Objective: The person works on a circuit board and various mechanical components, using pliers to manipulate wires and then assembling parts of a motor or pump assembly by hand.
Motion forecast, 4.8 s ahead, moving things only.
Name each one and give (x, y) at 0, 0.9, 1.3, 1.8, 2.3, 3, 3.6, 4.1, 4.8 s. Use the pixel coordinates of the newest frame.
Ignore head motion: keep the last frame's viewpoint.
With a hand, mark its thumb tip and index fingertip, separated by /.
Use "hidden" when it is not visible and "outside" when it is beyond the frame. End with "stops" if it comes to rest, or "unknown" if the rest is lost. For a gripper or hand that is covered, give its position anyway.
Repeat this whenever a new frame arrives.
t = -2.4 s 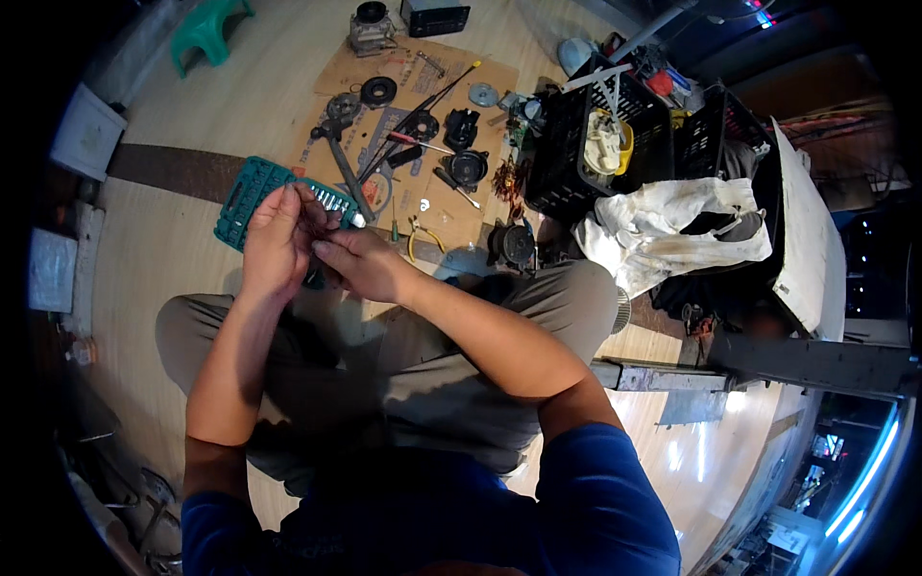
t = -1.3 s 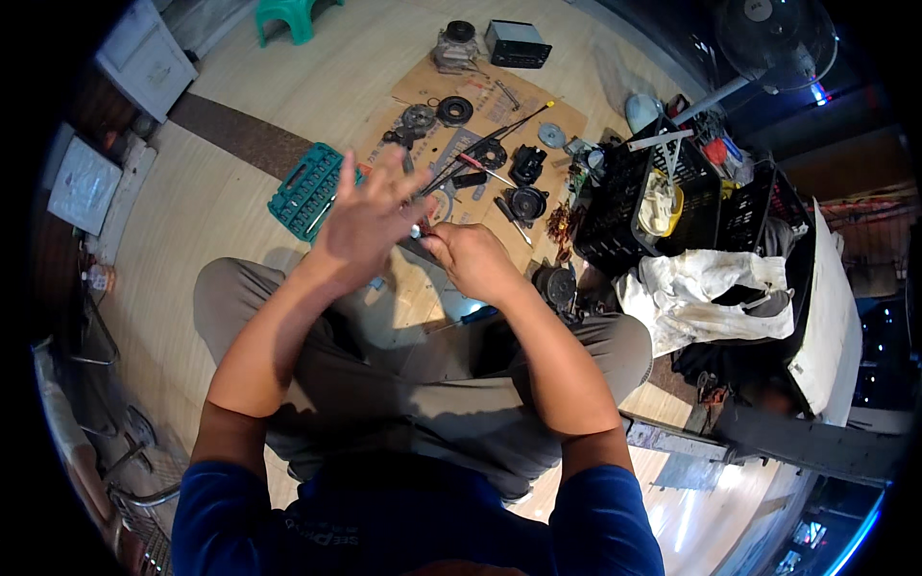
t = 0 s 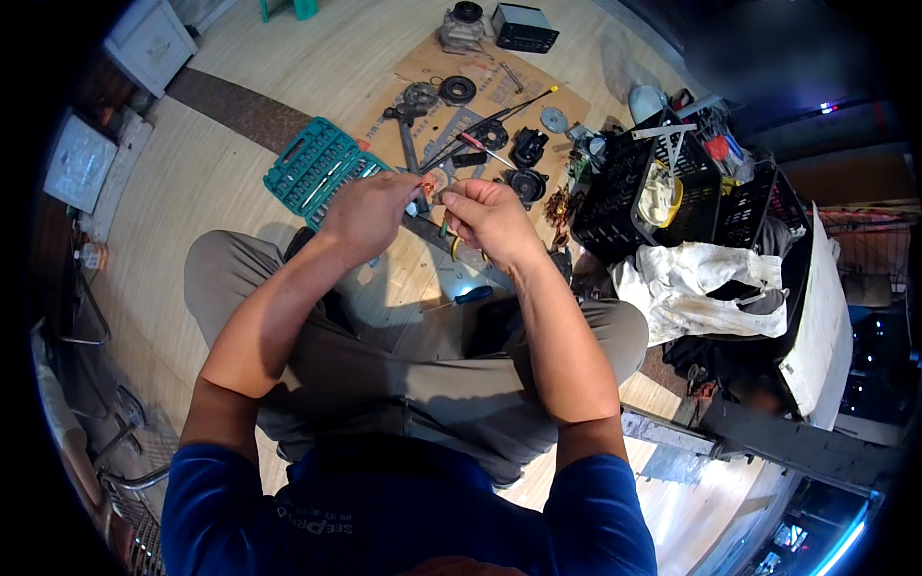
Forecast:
copper wire strand bundle: (432, 189) (422, 218) (421, 186) (418, 192) (424, 193) (432, 191) (438, 190) (433, 186) (439, 175)
left hand: (414, 192)/(417, 187) (405, 230)/(402, 231) (415, 173)/(410, 184) (409, 188)/(401, 208) (409, 195)/(408, 212) (420, 195)/(414, 223) (423, 199)/(419, 219) (417, 195)/(417, 192) (412, 196)/(418, 219)
right hand: (445, 196)/(441, 203) (436, 229)/(438, 226) (424, 200)/(425, 193) (422, 208)/(419, 200) (422, 211)/(422, 200) (428, 203)/(426, 202) (441, 188)/(436, 197) (450, 178)/(443, 191) (440, 182)/(428, 195)

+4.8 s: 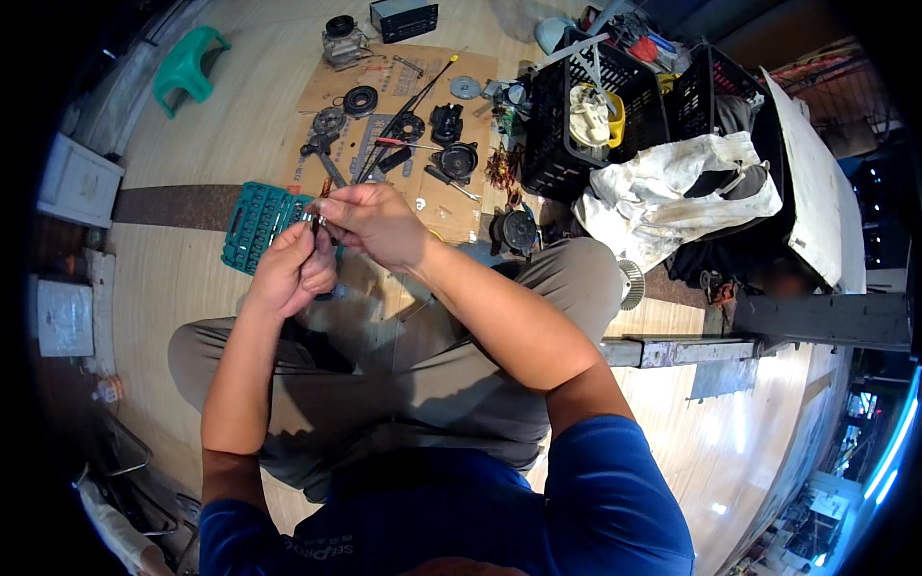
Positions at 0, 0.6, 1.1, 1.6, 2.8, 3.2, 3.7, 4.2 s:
copper wire strand bundle: (323, 197) (333, 189) (337, 192) (326, 193) (312, 233) (314, 241) (312, 238) (295, 258)
left hand: (306, 228)/(320, 245) (326, 227)/(328, 227) (333, 231)/(341, 242) (325, 235)/(337, 253) (305, 227)/(310, 238) (308, 227)/(311, 235) (302, 215)/(314, 221) (275, 225)/(292, 245)
right hand: (326, 202)/(322, 219) (334, 195)/(324, 204) (325, 200)/(325, 207) (320, 209)/(318, 219) (310, 252)/(315, 251) (317, 266)/(326, 272) (319, 249)/(327, 245) (300, 281)/(298, 286)

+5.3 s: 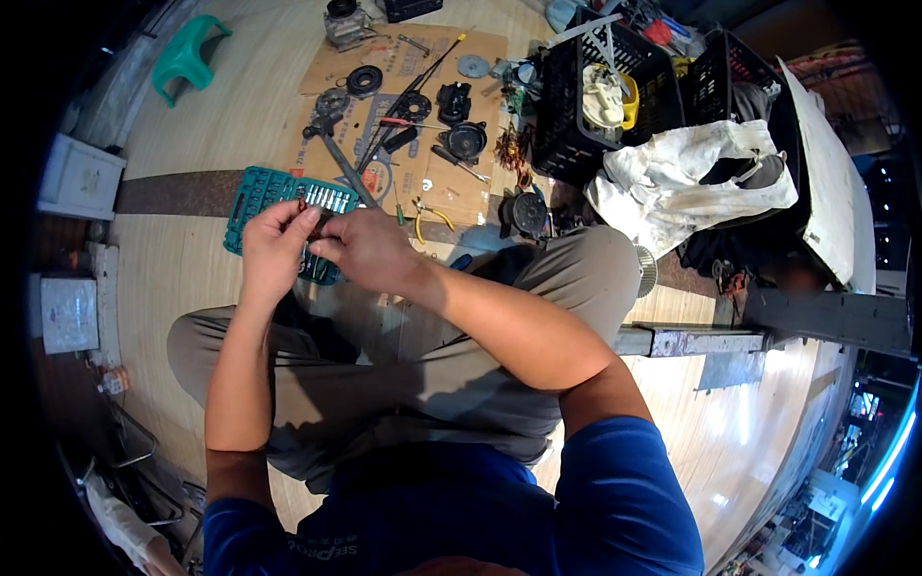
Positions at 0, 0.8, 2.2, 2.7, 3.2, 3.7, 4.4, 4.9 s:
copper wire strand bundle: (314, 230) (298, 235) (295, 223) (304, 226) (310, 220) (294, 232) (301, 229) (306, 218)
left hand: (311, 209)/(316, 218) (285, 204)/(302, 213) (276, 197)/(292, 202) (285, 203)/(296, 211) (289, 195)/(303, 200) (267, 192)/(288, 209) (288, 208)/(301, 215) (279, 192)/(294, 196)
right hand: (315, 251)/(324, 244) (305, 258)/(314, 263) (311, 239)/(312, 248) (312, 248)/(314, 252) (323, 238)/(326, 233) (310, 259)/(311, 253) (315, 251)/(315, 264) (323, 236)/(323, 245)

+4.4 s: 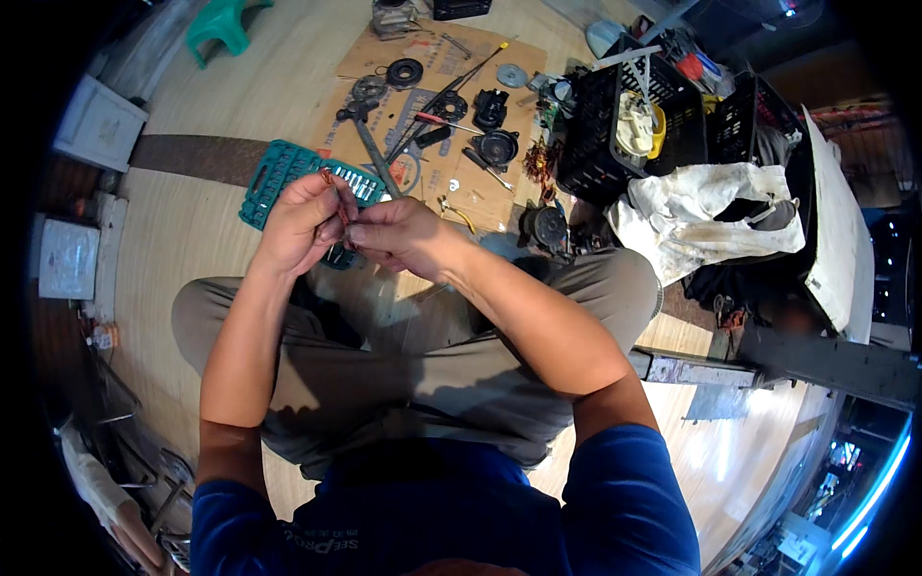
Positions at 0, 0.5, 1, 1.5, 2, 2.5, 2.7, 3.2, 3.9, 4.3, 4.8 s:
copper wire strand bundle: (343, 207) (348, 198) (345, 198) (351, 206) (329, 206) (337, 203) (333, 214) (331, 228) (334, 206) (343, 207) (334, 225)
left hand: (334, 184)/(346, 193) (326, 166)/(340, 173) (336, 174)/(346, 187) (333, 181)/(345, 190) (314, 184)/(330, 193) (313, 166)/(337, 179) (306, 168)/(329, 181) (301, 175)/(325, 197) (317, 180)/(335, 182) (327, 179)/(344, 182) (321, 200)/(335, 204)
right hand: (354, 232)/(350, 244) (362, 218)/(359, 227) (362, 219)/(367, 222) (357, 232)/(356, 229) (344, 239)/(342, 249) (349, 228)/(349, 251) (348, 235)/(346, 258) (344, 247)/(344, 266) (349, 237)/(349, 251) (349, 236)/(350, 244) (347, 261)/(348, 274)

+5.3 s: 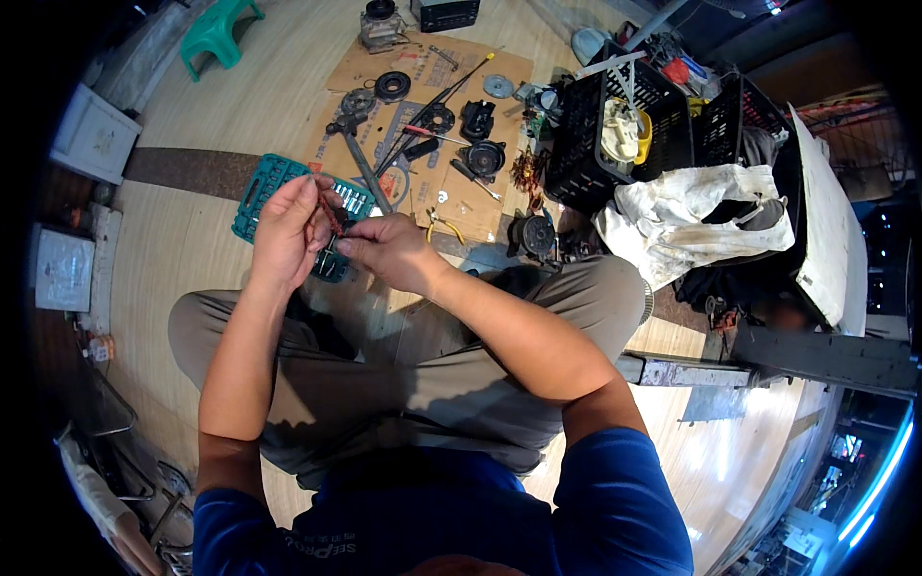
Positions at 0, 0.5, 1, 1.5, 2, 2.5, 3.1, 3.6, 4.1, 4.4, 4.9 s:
copper wire strand bundle: (331, 217) (321, 229) (321, 247) (373, 213) (505, 198) (526, 179) hidden hidden hidden hidden hidden
small metal motor housing: hidden hidden (527, 93) (527, 93) (527, 93) (527, 93) (528, 89) (526, 89) (484, 88) (427, 143) (336, 194)
left hand: (307, 182)/(327, 183) (293, 193)/(310, 201) (281, 205)/(302, 215) (292, 172)/(311, 166) (146, 180)/(172, 152) (185, 189)/(193, 165) (227, 178)/(222, 184) (229, 188)/(224, 186) (271, 213)/(272, 177) (350, 224)/(342, 169) (364, 211)/(347, 158)
right hand: (339, 242)/(341, 251) (336, 257)/(338, 275) (335, 270)/(341, 290) (378, 216)/(381, 232) (492, 211)/(511, 220) (517, 183)/(533, 192) (522, 100)/(526, 97) (515, 94)/(521, 93) (505, 98)/(487, 93) (438, 124)/(419, 126) (366, 155)/(333, 166)

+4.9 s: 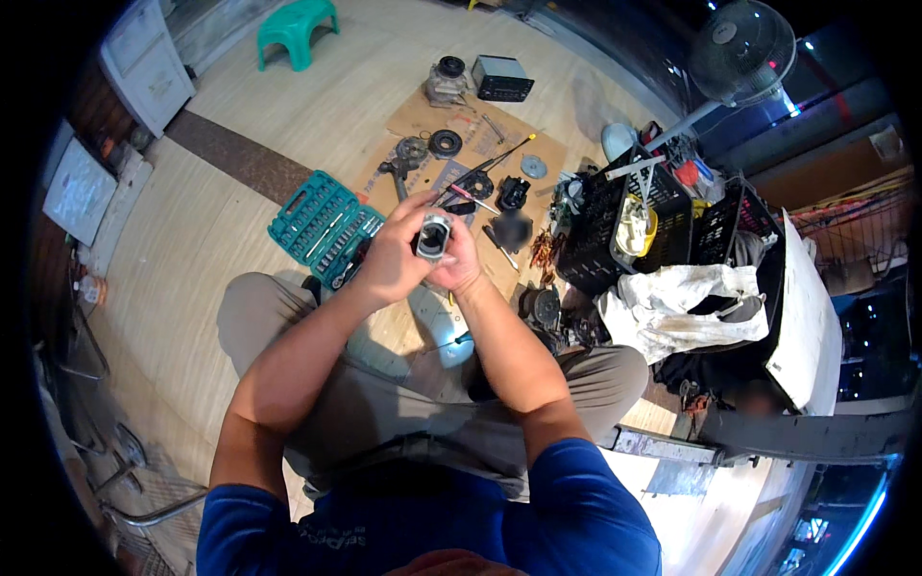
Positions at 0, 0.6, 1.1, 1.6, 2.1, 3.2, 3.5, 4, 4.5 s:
small metal motor housing: (432, 238) (402, 221) (397, 218) (400, 223) (399, 205) (436, 238) (429, 247) (412, 241) (396, 249)
small green-handled screwdriver: (442, 266) (442, 266) (442, 266) (429, 270) (457, 218) (468, 244) (464, 252) (439, 244) (427, 255)
left hand: (444, 257)/(443, 211) (422, 238)/(413, 204) (414, 236)/(405, 201) (412, 250)/(404, 217) (424, 225)/(406, 204) (437, 239)/(431, 223) (423, 247)/(420, 238) (402, 247)/(398, 238) (394, 260)/(392, 245)
right hand: (446, 210)/(418, 210) (493, 318)/(498, 322) (457, 315)/(459, 313) (431, 277)/(430, 270) (453, 224)/(455, 219) (475, 263)/(473, 248) (464, 262)/(463, 251) (448, 267)/(450, 258) (434, 271)/(431, 262)

